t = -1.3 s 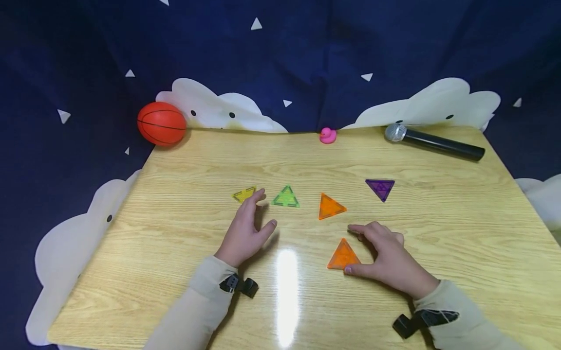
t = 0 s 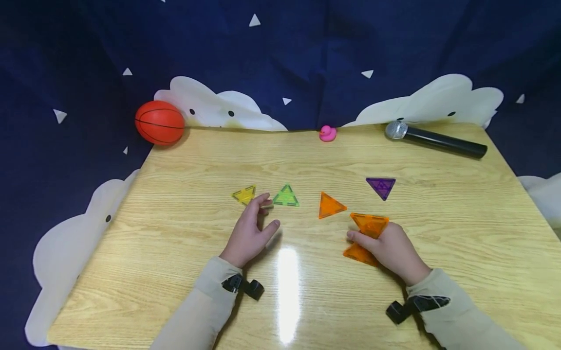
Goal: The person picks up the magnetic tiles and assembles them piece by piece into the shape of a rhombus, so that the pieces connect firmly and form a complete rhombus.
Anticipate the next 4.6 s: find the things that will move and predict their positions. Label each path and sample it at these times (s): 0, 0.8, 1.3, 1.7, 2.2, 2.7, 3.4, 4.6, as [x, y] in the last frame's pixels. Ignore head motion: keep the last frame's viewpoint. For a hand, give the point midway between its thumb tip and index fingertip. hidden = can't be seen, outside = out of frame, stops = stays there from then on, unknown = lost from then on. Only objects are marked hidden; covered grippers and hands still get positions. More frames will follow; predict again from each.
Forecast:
yellow triangular magnetic tile: [245, 195] [245, 195] [245, 195] [245, 195] [245, 195] [245, 195] [246, 195] [225, 198]
orange triangular magnetic tile: [330, 205] [330, 205] [330, 205] [328, 205] [329, 212] [321, 221] stops
orange triangular magnetic tile: [371, 225] [347, 199] [346, 197] [334, 186] [345, 173] stops
orange triangular magnetic tile: [359, 254] [372, 243] stops
left hand: [276, 207] [272, 208] [311, 219] [333, 223] [333, 231] [284, 202] [256, 192] [231, 197]
right hand: [358, 238] [371, 219] [349, 219] [344, 209] [334, 210] [334, 209] [310, 205] [285, 191]

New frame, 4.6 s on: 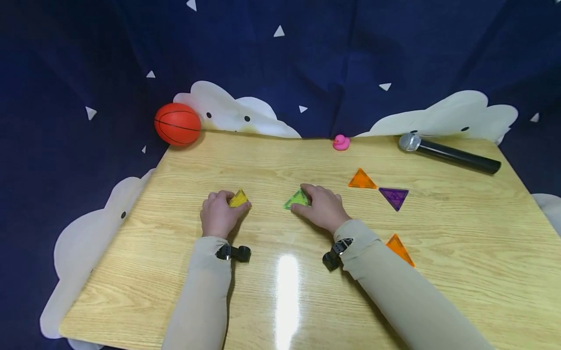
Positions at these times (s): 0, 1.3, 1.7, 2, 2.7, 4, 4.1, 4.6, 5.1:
yellow triangular magnetic tile: [238, 200] [257, 201] [262, 203] [271, 207] [279, 212] [290, 222] stops
green triangular magnetic tile: [297, 201] [294, 229] [298, 238] stops
left hand: [245, 200] [262, 201] [267, 202] [273, 204] [277, 215] [288, 227] stops
right hand: [299, 196] [296, 227] [298, 235] [302, 236] [306, 237] [307, 236] [308, 233] [340, 220] [355, 222]

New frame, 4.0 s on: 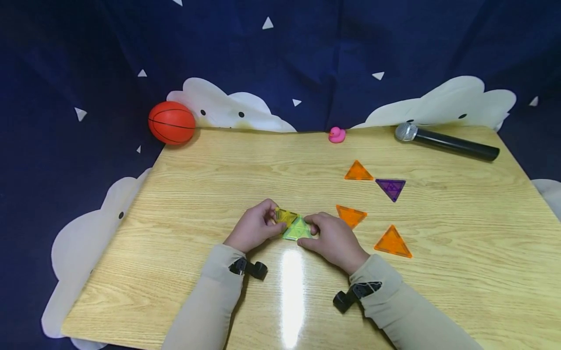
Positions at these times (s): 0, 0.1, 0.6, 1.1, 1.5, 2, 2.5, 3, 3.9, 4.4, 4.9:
orange triangular magnetic tile: [351, 216] [351, 216] [347, 215] [350, 215] [350, 216] [353, 213] [352, 212] [342, 217] [329, 220] [320, 222] [317, 223]
right hand: [303, 231] [304, 228] [335, 214] [351, 215] [355, 219] [357, 217] [355, 210] [347, 214] [333, 218] [324, 221] [318, 223]

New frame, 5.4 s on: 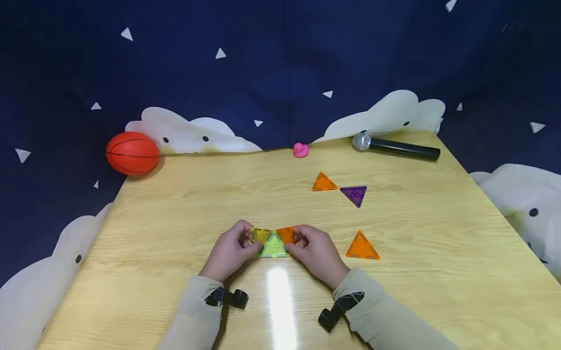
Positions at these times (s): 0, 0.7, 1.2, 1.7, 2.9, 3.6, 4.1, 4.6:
yellow triangular magnetic tile: [260, 236] [267, 236] [273, 239] [272, 242] [273, 244] [259, 235] [249, 229] [241, 223]
green triangular magnetic tile: [273, 248] [273, 248] [278, 249] [280, 248] [281, 250] [270, 238] [261, 231] [254, 225]
orange triangular magnetic tile: [286, 235] [286, 238] [284, 240] [286, 240] [284, 239] [270, 230] [260, 223] [253, 217]
left hand: [262, 241] [272, 237] [279, 239] [281, 240] [284, 243] [267, 232] [257, 225] [250, 219]
right hand: [291, 240] [287, 241] [285, 242] [286, 240] [289, 239] [311, 236] [328, 233] [347, 227]

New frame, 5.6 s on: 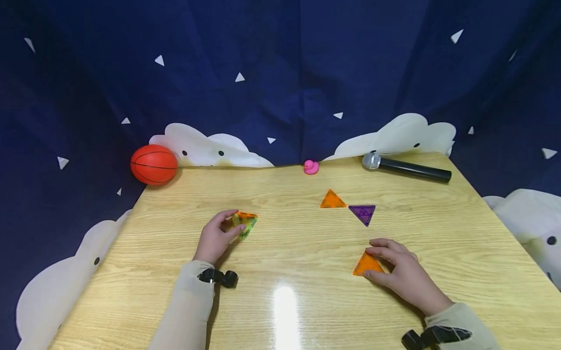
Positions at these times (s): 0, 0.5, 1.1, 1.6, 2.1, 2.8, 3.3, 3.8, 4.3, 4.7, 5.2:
orange triangular magnetic tile: [368, 264] [368, 264] [366, 264] [362, 262] [356, 259] [351, 259] [347, 258] stops
left hand: [244, 219] [238, 212] [243, 215] [267, 223] [305, 242] [332, 256] [340, 260] stops
right hand: [365, 260] [365, 260] [365, 260] [359, 261] [353, 257] [351, 258] [348, 257] [346, 250] [369, 210] [359, 213] [362, 215]

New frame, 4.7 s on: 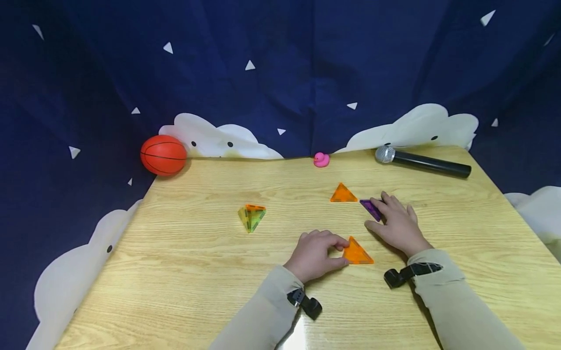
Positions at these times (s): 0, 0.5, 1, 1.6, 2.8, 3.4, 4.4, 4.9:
purple triangular magnetic tile: [372, 208] [372, 212] [378, 221] [383, 228] [377, 244] [373, 245] [367, 245] [366, 244]
left hand: [351, 254] [351, 254] [351, 254] [350, 254] [350, 254] [351, 255] [350, 250] [352, 223]
right hand: [371, 209] [374, 211] [378, 221] [384, 231] [382, 241] [379, 240] [369, 250] [368, 250]

